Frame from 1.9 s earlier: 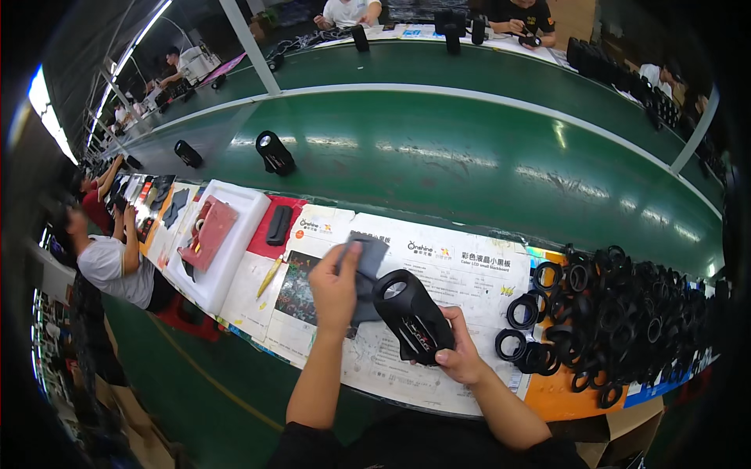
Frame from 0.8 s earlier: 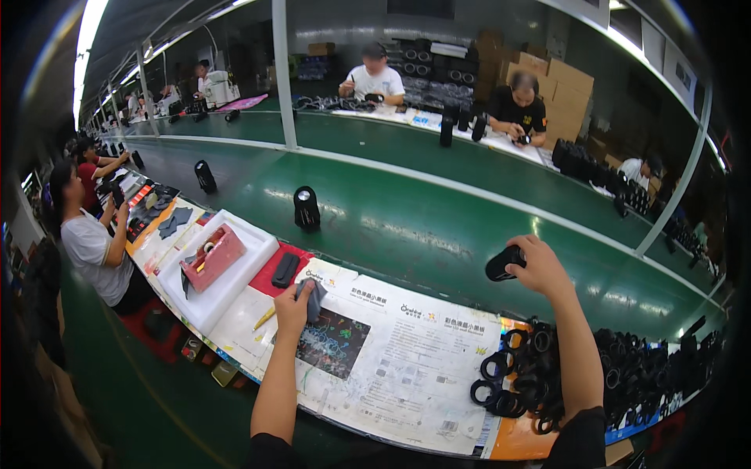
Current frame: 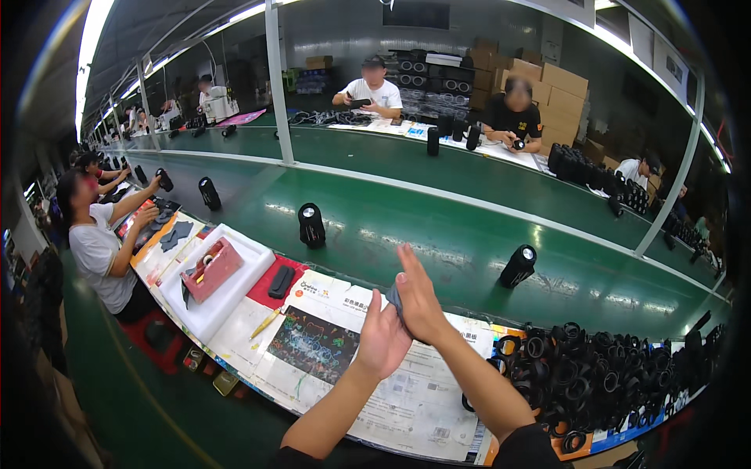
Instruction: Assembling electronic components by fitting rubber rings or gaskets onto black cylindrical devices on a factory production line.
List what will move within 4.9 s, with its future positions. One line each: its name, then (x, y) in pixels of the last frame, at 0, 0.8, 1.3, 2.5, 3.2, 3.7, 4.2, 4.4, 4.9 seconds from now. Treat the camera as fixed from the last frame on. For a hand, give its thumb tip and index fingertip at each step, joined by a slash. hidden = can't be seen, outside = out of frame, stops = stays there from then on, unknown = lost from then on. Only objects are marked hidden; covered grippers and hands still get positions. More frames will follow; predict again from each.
gray wiping cloth: (394, 300) (397, 284) (385, 320) (320, 309) stops
black cylindrical speaker: (311, 225) (311, 225) (311, 225) (356, 237) (433, 326) (425, 324) (427, 329) (430, 329) (433, 333)
left hand: (375, 290)/(411, 282) (387, 308)/(393, 291) (347, 315)/(349, 318) (361, 244)/(348, 220) (413, 340)/(420, 311) (395, 333)/(412, 308) (410, 336)/(421, 319) stops
right hand: (389, 287)/(397, 251) (410, 268)/(407, 256) (395, 314)/(399, 312) (381, 400)/(376, 395) (419, 373)/(442, 347) (403, 383)/(431, 356) stops

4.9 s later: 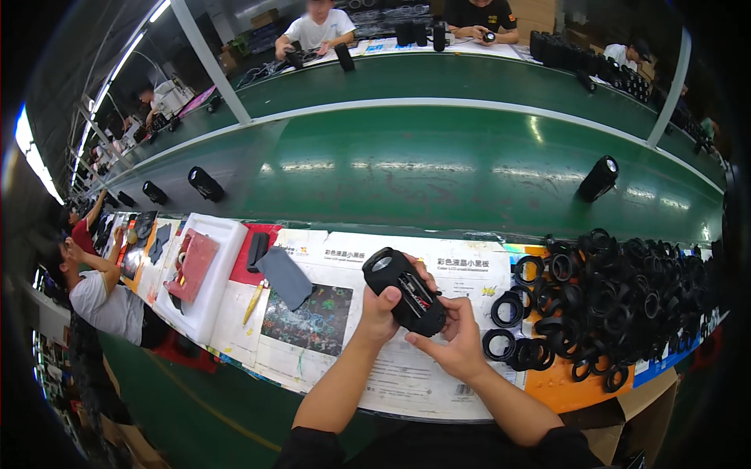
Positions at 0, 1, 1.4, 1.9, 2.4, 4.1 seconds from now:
black cylindrical speaker: (405, 292) (407, 289) (411, 294) (423, 297) (416, 301) (409, 307)
black rubber ring: (507, 310) (487, 297) (476, 283) (429, 267) (427, 276) hidden
left hand: (396, 290)/(413, 260) (408, 280)/(415, 253) (417, 288)/(422, 257) (439, 304)/(432, 263) (440, 305)/(436, 262) (428, 297)/(424, 258)
right hand: (409, 339)/(436, 302) (497, 298)/(500, 285) (479, 302)/(479, 292) (446, 276)/(438, 268) (448, 294)/(436, 282) (398, 220)/(394, 216)

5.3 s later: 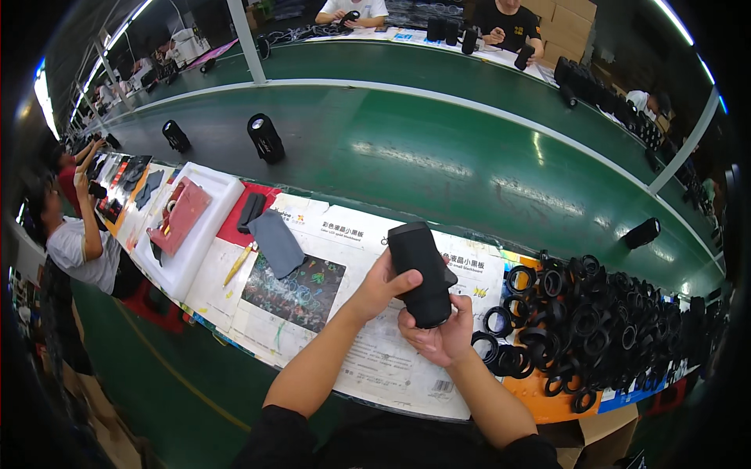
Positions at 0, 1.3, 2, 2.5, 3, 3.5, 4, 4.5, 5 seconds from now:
black cylindrical speaker: (420, 274) (412, 245) (489, 192) (589, 220) stops
black cylindrical speaker: (265, 138) (265, 138) (265, 138) (300, 135) (443, 220) (447, 256) (424, 257) (424, 266) (433, 275)
left hand: (420, 274)/(427, 241) (400, 256)/(390, 212) (397, 231)/(395, 216) (318, 138)/(291, 121) (407, 214)/(394, 212) (408, 251)/(409, 232) (395, 265)/(412, 239) (404, 276)/(419, 249) (408, 273)/(419, 252)
right hand: (457, 287)/(406, 299) (443, 264)/(452, 218) (511, 191)/(483, 176) (462, 307)/(440, 290) (417, 300)/(458, 243) (410, 315)/(442, 269) (406, 324)/(429, 282) (407, 325)/(427, 281) (406, 325)/(422, 285)

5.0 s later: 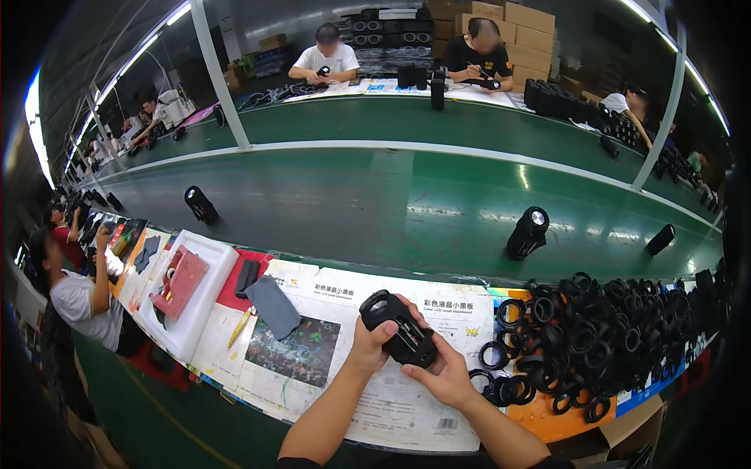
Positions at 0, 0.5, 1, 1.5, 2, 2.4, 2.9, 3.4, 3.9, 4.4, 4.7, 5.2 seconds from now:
black cylindrical speaker: (399, 329) (410, 329) (416, 339) (411, 337) (413, 338) (401, 341) (402, 341) (413, 354) (407, 349) (395, 338) (397, 332) (409, 343)
black rubber ring: (510, 313) (510, 313) (506, 310) (460, 325) (422, 304) (417, 311) (416, 314) (408, 311) (401, 308) (395, 305) (391, 301) (383, 321)
left hand: (396, 324)/(406, 303) (391, 318)/(400, 300) (421, 335)/(415, 302) (419, 332)/(420, 299) (424, 338)/(425, 297) (426, 339)/(426, 299) (426, 340)/(423, 299) (438, 358)/(436, 321) (436, 359)/(436, 326) (407, 322)/(411, 292) (401, 319)/(403, 292) (372, 357)/(399, 301)
right hand: (403, 371)/(415, 332) (405, 363)/(418, 331) (512, 305)/(519, 297) (468, 341)/(468, 330) (438, 315)/(436, 306) (434, 325)/(415, 309) (440, 333)/(405, 322) (373, 288)/(385, 291) (386, 300)/(393, 303) (431, 343)/(439, 307) (392, 369)/(425, 321) (427, 363)/(444, 341)

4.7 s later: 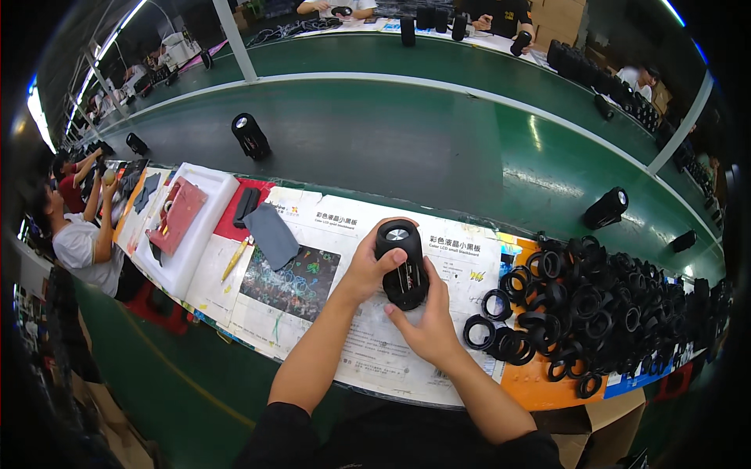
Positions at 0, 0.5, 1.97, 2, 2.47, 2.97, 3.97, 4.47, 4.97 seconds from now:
black cylindrical speaker: (401, 264) (414, 279) (410, 276) (409, 277) (411, 252) (469, 164) (571, 182) stops
black rubber ring: (397, 233) (387, 253) (398, 249) (398, 250) (375, 224) hidden hidden hidden hidden
left hand: (405, 253)/(409, 224) (372, 291)/(405, 232) (396, 293)/(424, 229) (399, 295)/(427, 232) (384, 263)/(393, 197) (395, 222)/(397, 212) (410, 252)/(407, 235) stops
right hand: (392, 308)/(430, 259) (428, 305)/(450, 281) (441, 277)/(390, 305) (440, 277)/(389, 306) (435, 286)/(442, 253) (496, 169)/(463, 146) unknown

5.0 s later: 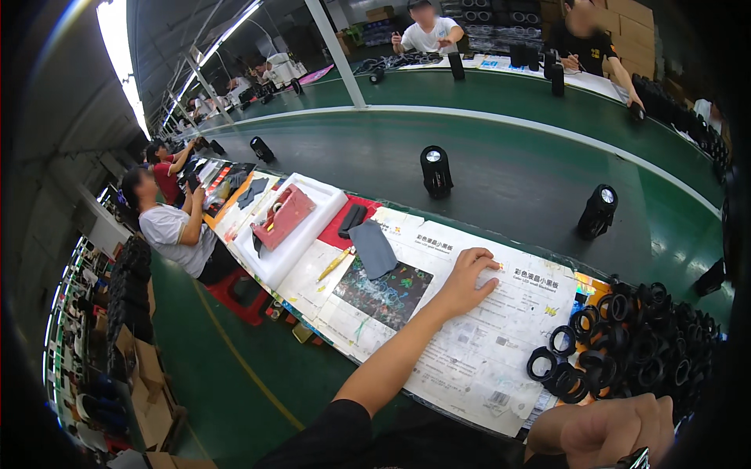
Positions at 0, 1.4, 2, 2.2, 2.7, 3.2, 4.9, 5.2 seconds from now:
black cylindrical speaker: (435, 171) (435, 171) (485, 198) (516, 251) (492, 279) (490, 281) (501, 286) (501, 291)
left hand: (496, 283)/(496, 268) (487, 255)/(483, 234) (486, 196)/(472, 177) (503, 239)/(496, 221) (491, 265)/(497, 245) (471, 276)/(500, 249) (491, 279)/(506, 259) (505, 288)/(511, 270)

